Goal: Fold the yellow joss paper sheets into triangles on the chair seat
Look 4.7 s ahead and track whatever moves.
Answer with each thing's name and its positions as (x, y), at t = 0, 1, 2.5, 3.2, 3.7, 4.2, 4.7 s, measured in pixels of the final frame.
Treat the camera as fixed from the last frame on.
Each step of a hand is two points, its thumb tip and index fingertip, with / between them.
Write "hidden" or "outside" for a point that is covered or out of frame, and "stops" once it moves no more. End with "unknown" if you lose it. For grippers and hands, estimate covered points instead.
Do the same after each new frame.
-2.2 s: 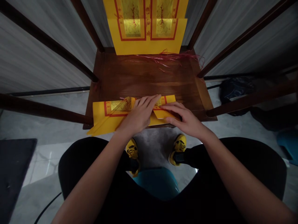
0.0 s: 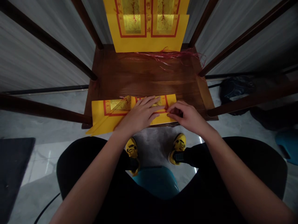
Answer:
left hand: (159, 114)/(164, 107) (159, 118)/(165, 108) (165, 118)/(166, 104) (157, 114)/(164, 113) (112, 110)/(112, 121) (165, 109)/(174, 109) (157, 102)/(160, 96)
right hand: (168, 115)/(168, 114) (171, 119)/(170, 115) (184, 129)/(176, 123) (170, 112)/(167, 112) (144, 129)/(137, 114) (140, 127)/(141, 120) (158, 120)/(151, 117)

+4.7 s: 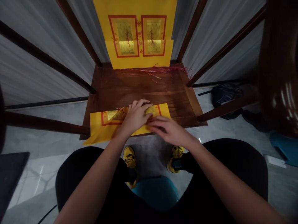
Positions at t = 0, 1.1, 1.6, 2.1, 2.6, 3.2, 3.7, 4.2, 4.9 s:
left hand: (151, 112)/(153, 105) (151, 113)/(157, 113) (156, 121)/(158, 117) (157, 126)/(158, 120) (157, 127)/(158, 119) (156, 124)/(160, 116) (160, 124)/(165, 112) (159, 120)/(151, 104) (152, 119)/(150, 104)
right hand: (152, 128)/(146, 125) (162, 120)/(159, 117) (161, 125)/(164, 123) (162, 126)/(166, 124) (163, 125)/(167, 125) (168, 127)/(168, 125) (169, 126)/(169, 124) (174, 126)/(162, 122) (158, 123)/(165, 123)

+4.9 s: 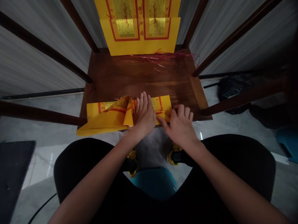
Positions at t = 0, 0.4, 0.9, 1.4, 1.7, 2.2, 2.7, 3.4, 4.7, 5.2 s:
left hand: (152, 111)/(151, 95) (146, 110)/(152, 112) (107, 112)/(107, 117) (155, 120)/(168, 120) (149, 101)/(150, 95) (147, 103)/(152, 98) (143, 103)/(153, 105) (157, 114)/(158, 110) (155, 118)/(159, 111) (154, 119)/(158, 110)
right hand: (158, 116)/(166, 117) (168, 101)/(159, 119) (134, 139)/(128, 119) unknown

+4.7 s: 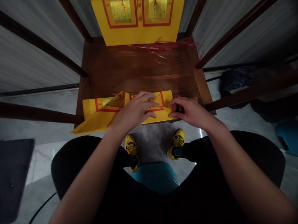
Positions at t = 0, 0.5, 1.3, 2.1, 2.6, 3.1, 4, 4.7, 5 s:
left hand: (156, 114)/(160, 107) (156, 115)/(159, 106) (158, 113)/(156, 97) (163, 121)/(166, 103) (153, 109)/(153, 96) (148, 106)/(150, 100) (145, 108)/(150, 102) (152, 110)/(150, 93) (150, 105)/(147, 89)
right hand: (169, 114)/(168, 110) (172, 114)/(167, 109) (173, 116)/(165, 109) (172, 116)/(165, 109) (172, 116)/(165, 109) (172, 117)/(162, 108) (156, 127)/(151, 106) (161, 128)/(158, 107) (169, 136)/(165, 113)

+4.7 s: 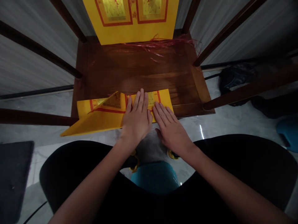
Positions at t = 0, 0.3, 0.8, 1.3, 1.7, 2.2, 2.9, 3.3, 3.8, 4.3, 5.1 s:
left hand: (149, 110)/(146, 93) (147, 104)/(143, 89) (151, 110)/(157, 99) (118, 101)/(119, 109) (93, 100)/(101, 109) (136, 100)/(139, 93) (136, 102)/(144, 89) (137, 102)/(145, 90) (139, 106)/(152, 98) (150, 113)/(151, 95) (148, 116)/(154, 100)
right hand: (159, 128)/(154, 107) (167, 136)/(162, 113) (162, 112)/(162, 111) (144, 112)/(139, 107) (129, 134)/(117, 120) (140, 119)/(131, 116) (167, 95)/(163, 86) (169, 89)/(164, 82) (155, 111)/(149, 109) (155, 110)/(149, 107) (158, 112)/(156, 108)

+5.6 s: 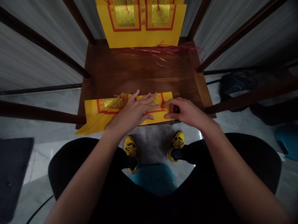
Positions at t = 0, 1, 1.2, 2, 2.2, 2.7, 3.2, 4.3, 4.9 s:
left hand: (153, 116)/(162, 106) (157, 115)/(155, 98) (156, 115)/(156, 99) (157, 115)/(162, 102) (158, 115)/(162, 103) (162, 123)/(162, 107) (159, 123)/(163, 106) (141, 111)/(130, 89) (93, 120)/(98, 116)
right hand: (164, 116)/(161, 110) (160, 125)/(160, 98) (153, 131)/(154, 106) (193, 107)/(185, 104) (177, 110)/(171, 111) (175, 125)/(170, 116) (185, 119)/(169, 111) (145, 115)/(131, 107) (135, 127)/(125, 113)

